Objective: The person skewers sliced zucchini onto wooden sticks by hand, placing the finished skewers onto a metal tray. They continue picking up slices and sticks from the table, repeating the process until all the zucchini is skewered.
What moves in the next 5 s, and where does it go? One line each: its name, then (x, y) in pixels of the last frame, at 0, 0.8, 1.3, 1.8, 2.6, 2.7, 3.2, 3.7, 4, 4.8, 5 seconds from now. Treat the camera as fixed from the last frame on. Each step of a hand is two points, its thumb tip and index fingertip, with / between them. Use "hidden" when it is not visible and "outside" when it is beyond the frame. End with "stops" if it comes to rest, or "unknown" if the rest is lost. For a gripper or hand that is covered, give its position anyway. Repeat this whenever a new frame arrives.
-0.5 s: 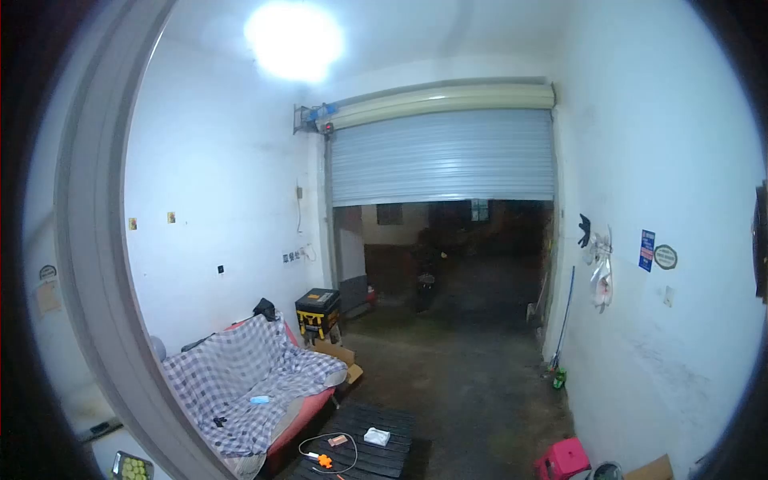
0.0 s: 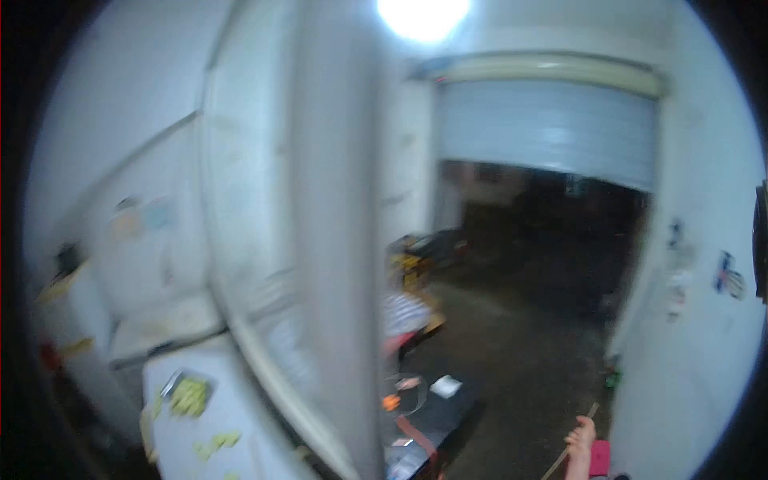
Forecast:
wooden skewer: hidden outside outside outside outside (178, 479) (173, 479) outside outside stops
round zucchini slice: hidden outside outside (207, 472) (164, 441) stops

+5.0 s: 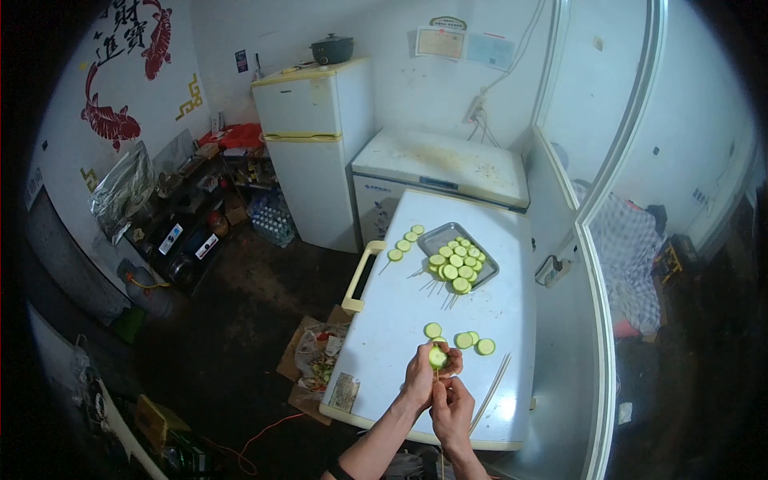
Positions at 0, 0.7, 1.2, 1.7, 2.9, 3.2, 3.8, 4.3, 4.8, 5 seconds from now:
wooden skewer: (440, 442) (441, 438) (443, 439) (427, 420) (432, 345) (423, 329) (427, 322) (427, 316) (428, 318) (438, 360)
round zucchini slice: (437, 358) (439, 359) (444, 364) (431, 354) (434, 365) (428, 364) (433, 366) (436, 366) (437, 367) (431, 394)
left hand: (433, 344)/(446, 351) (434, 349)/(449, 355) (439, 353)/(452, 361) (424, 340)/(444, 348) (425, 350)/(445, 360) (419, 349)/(440, 358) (424, 352)/(444, 362) (428, 353)/(447, 362) (428, 354)/(446, 363) (432, 384)/(448, 396)
right hand: (438, 385)/(435, 390) (440, 380)/(439, 385) (444, 376)/(443, 383) (428, 395)/(428, 403) (431, 396)/(428, 403) (428, 399)/(425, 405) (436, 388)/(431, 397) (439, 382)/(435, 388) (440, 381)/(435, 391) (485, 383)/(476, 391)

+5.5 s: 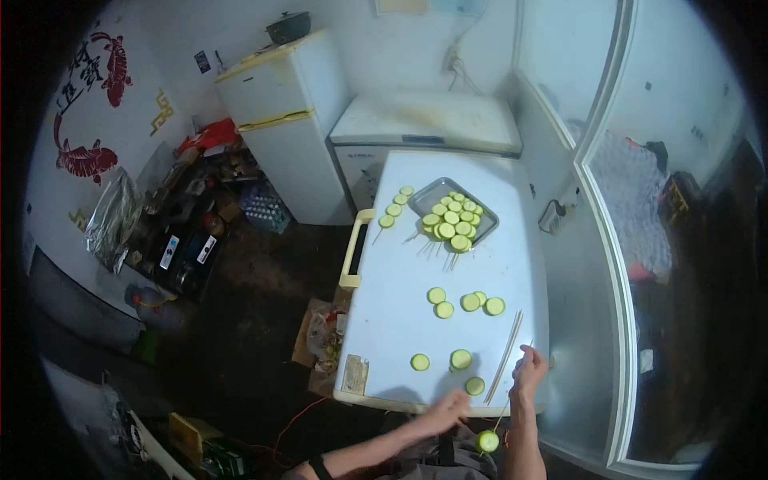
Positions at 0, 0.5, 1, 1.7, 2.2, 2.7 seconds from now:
wooden skewer: (506, 403) (509, 430) (511, 431) (469, 418) stops
round zucchini slice: (487, 442) (486, 469) (488, 468) (466, 477) stops
round zucchini slice: (420, 362) (428, 363) (429, 357) (466, 339) stops
left hand: (451, 390)/(448, 391) (428, 371)/(425, 351) (433, 349)/(429, 344) (453, 326)/(475, 333) (455, 328)/(473, 335) (460, 328)/(477, 335)
right hand: (529, 350)/(519, 350) (531, 386)/(523, 386) (532, 387)/(526, 386) (468, 365)/(469, 372) stops

